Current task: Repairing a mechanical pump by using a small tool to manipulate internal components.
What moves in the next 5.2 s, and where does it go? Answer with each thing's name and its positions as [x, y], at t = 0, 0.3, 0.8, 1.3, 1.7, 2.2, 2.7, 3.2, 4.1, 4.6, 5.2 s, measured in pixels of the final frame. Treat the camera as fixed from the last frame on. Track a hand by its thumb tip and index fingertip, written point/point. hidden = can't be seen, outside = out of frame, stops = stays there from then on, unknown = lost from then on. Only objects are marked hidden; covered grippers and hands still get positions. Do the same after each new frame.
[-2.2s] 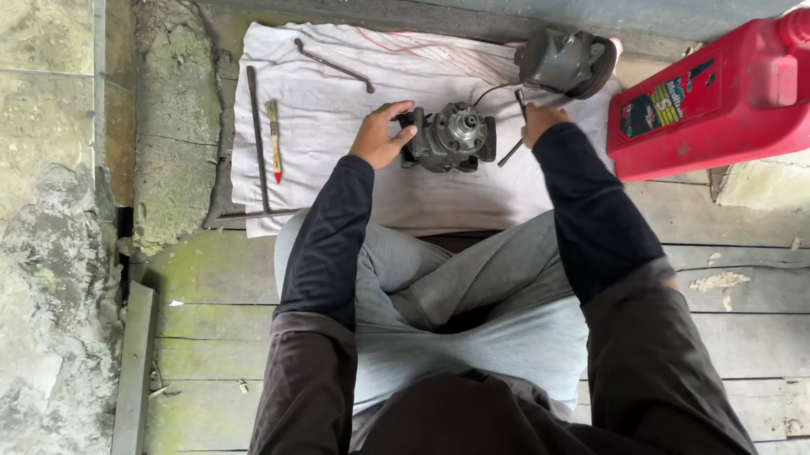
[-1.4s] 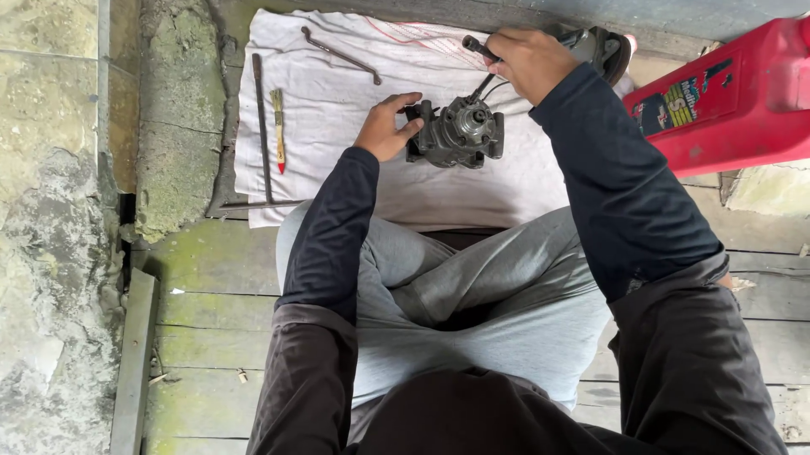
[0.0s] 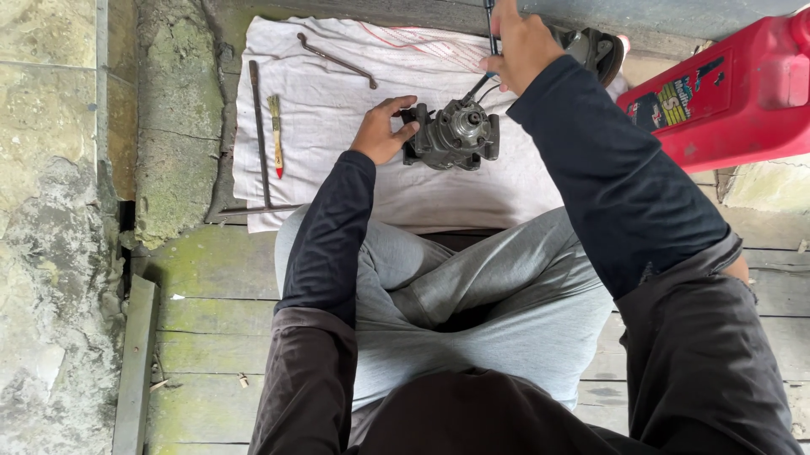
Y-shaped socket wrench: [494, 63] [496, 57] [496, 64] [487, 63] [481, 63] [487, 76] [486, 63] [481, 70] [481, 62] [482, 65] [475, 70]
left hand: [412, 129]/[415, 100] [411, 129]/[415, 100] [411, 129]/[414, 101] [409, 129]/[414, 100] [408, 128]/[412, 100] [408, 128]/[411, 99] [406, 125]/[408, 96] [404, 126]/[407, 97] [403, 112]/[397, 92] stops
right hand: [488, 66]/[498, 30] [515, 69]/[490, 53] [489, 62]/[506, 62] [482, 74]/[475, 55] [480, 66]/[472, 61] [503, 79]/[483, 59] [501, 73]/[479, 71] [496, 79]/[493, 64] [480, 50]/[478, 63] [469, 80]/[476, 58] [481, 79]/[473, 61]

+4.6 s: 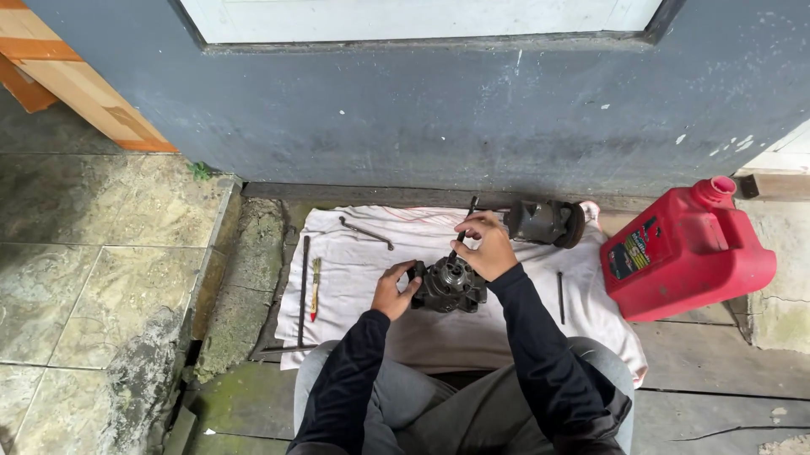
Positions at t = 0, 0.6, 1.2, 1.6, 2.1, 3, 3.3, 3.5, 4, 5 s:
right hand: [455, 246]/[458, 231] [466, 245]/[458, 233] [453, 243]/[453, 231] [461, 253]/[466, 227] [464, 238]/[454, 239] [463, 249]/[459, 228] [460, 239]/[448, 246] [468, 238]/[448, 242] [468, 252]/[462, 235] [472, 246]/[459, 237]

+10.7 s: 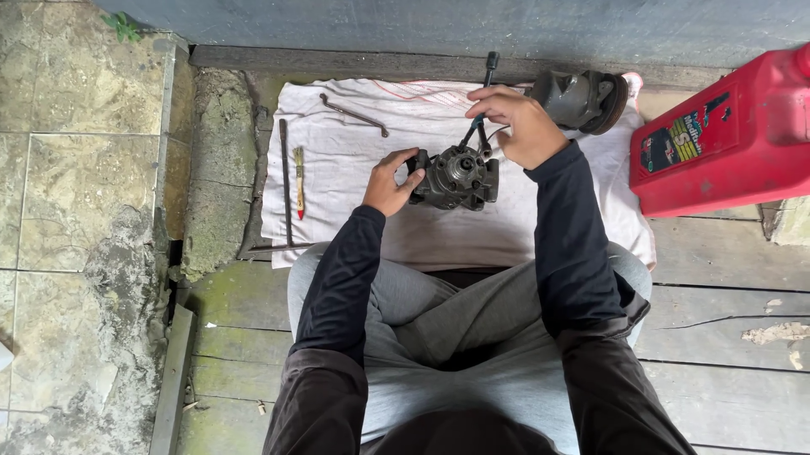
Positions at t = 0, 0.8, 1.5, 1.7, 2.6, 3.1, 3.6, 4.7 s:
Y-shaped socket wrench: [481, 115] [453, 119] [492, 90] [500, 78] [548, 58] [517, 59] [505, 58] [524, 160]
long thin steel bolt: hidden hidden [469, 135] [471, 131] [511, 144] [500, 148] [488, 151] [408, 123]
left hand: [421, 168]/[418, 146] [422, 172]/[418, 150] [423, 174]/[419, 152] [422, 174]/[419, 153] [425, 175]/[421, 153] [424, 175]/[421, 155] [474, 168]/[470, 145] [407, 135]/[419, 128]
right hand: [497, 132]/[470, 115] [480, 124]/[474, 108] [500, 99]/[501, 81] [511, 82]/[519, 70] [561, 64]/[569, 52] [537, 68]/[538, 51] [539, 62]/[547, 48] [527, 170]/[525, 160]

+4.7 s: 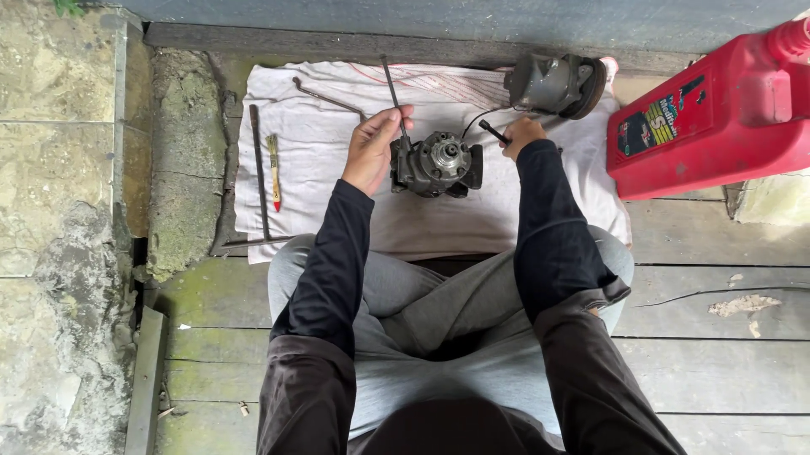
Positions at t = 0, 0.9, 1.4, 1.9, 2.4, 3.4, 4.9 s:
Y-shaped socket wrench: [509, 142] [501, 158] stops
long thin steel bolt: [396, 102] [406, 111] [432, 111] [458, 116] [534, 126] [556, 177] [548, 168]
left hand: [395, 114]/[407, 107] [418, 126]/[423, 126] [443, 143]/[426, 144] [457, 151]/[439, 146] [383, 108]/[393, 128] [377, 118]/[369, 119] [366, 117]/[409, 108]
right hand: [503, 151]/[501, 141] [510, 135]/[508, 128] [472, 105]/[468, 89] [461, 112]/[466, 89] [543, 115]/[541, 96] [557, 157]/[566, 144] [453, 122]/[464, 84]

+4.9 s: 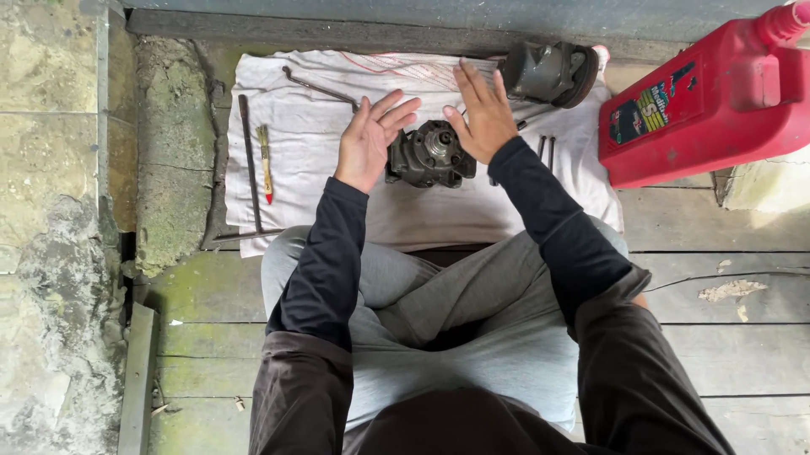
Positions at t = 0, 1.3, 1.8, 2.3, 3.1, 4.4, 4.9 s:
Y-shaped socket wrench: [497, 145] [501, 133] [489, 101] [487, 99] [484, 103] [495, 102] [486, 97]
left hand: [361, 100]/[403, 92] [383, 121]/[379, 113] [386, 132]/[383, 122] [387, 137]/[384, 126] [392, 140]/[385, 128] [394, 126]/[405, 118] [393, 121]/[390, 106]
right hand: [447, 106]/[457, 68] [499, 135]/[502, 128] [477, 106]/[483, 92] [481, 106]/[486, 86] [478, 112]/[481, 93] [489, 110]/[491, 92] [480, 107]/[485, 91]

